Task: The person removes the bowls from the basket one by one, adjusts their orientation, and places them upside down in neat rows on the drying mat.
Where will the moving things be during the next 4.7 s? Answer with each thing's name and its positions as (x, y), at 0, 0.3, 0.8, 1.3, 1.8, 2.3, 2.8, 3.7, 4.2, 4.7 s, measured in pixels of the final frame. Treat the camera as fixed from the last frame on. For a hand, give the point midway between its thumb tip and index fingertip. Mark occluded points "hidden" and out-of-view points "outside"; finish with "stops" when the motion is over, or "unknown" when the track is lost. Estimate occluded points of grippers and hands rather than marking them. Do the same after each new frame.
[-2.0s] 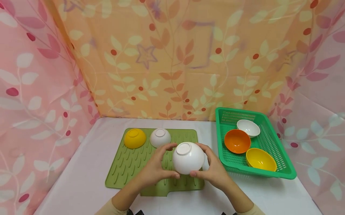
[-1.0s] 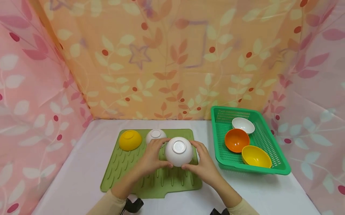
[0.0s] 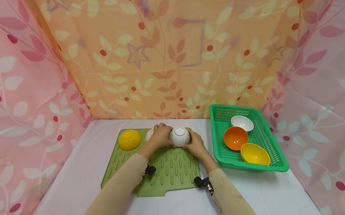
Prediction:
orange bowl: (236, 138) (236, 138) (236, 138) (236, 138) (236, 138) (236, 138) (236, 138) (230, 134) (229, 128) (219, 119)
left hand: (174, 139) (174, 141) (175, 138) (180, 132) stops
right hand: (185, 138) (185, 139) (185, 139) (185, 139) (183, 142) (201, 142) (232, 132) (232, 134) (230, 130) (219, 121)

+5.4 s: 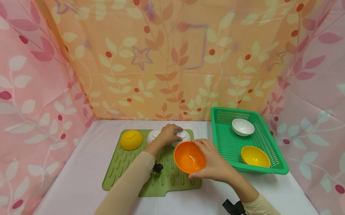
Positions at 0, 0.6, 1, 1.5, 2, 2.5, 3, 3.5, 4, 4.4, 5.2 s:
orange bowl: (190, 158) (183, 167) (184, 165) (185, 163) (187, 160) (184, 160) (180, 158) (182, 159) (178, 158) (163, 157) (130, 159)
left hand: (182, 135) (181, 131) (168, 137) (167, 158) (173, 165) (174, 165) (170, 165) (170, 161) (169, 161) (153, 159) (121, 160)
right hand: (188, 159) (182, 169) (183, 167) (184, 165) (186, 163) (185, 163) (187, 156) (186, 159) (184, 158) (168, 158) (134, 160)

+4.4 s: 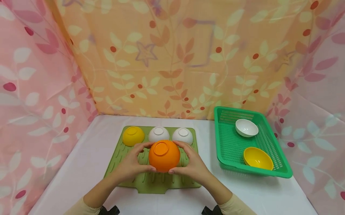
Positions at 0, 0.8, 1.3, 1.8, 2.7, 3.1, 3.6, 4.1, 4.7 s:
orange bowl: (164, 156) (132, 156) (125, 158) stops
left hand: (155, 157) (122, 157) (116, 158) (115, 158) (120, 153) (120, 154) stops
right hand: (169, 157) (135, 157) (128, 159) (126, 159) (127, 160) (132, 153) (166, 142) (220, 145) (253, 160)

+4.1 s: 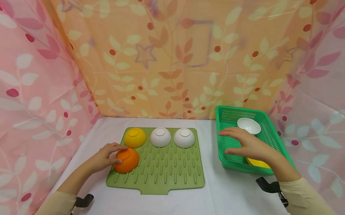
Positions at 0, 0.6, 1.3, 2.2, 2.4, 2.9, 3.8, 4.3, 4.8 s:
yellow bowl: (259, 162) (260, 158) (258, 156) (255, 153) (254, 153) (253, 151) (246, 139) (215, 151) (191, 161)
right hand: (222, 145) (255, 159) (257, 158) (255, 156) (254, 156) (252, 153) (245, 140) (212, 152) (189, 163)

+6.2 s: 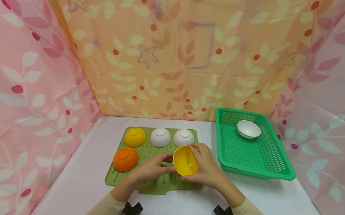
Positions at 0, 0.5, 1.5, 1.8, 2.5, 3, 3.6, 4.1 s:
yellow bowl: (185, 161) (185, 160) (182, 155) (182, 155) (182, 155) (171, 155) (157, 157) (157, 158)
left hand: (176, 163) (177, 164) (175, 160) (176, 161) (173, 157) (164, 156) (150, 158) (150, 161)
right hand: (184, 163) (183, 162) (187, 155) (186, 156) (186, 156) (175, 157) (161, 158) (160, 160)

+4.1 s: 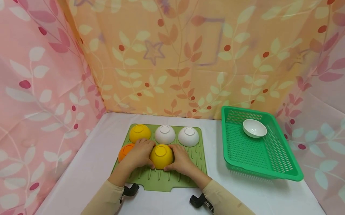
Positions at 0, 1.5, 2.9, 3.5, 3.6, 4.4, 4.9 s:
left hand: (154, 158) (161, 153) stops
right hand: (164, 158) (165, 158) (237, 117) (254, 122) (255, 124) (256, 130) (255, 125)

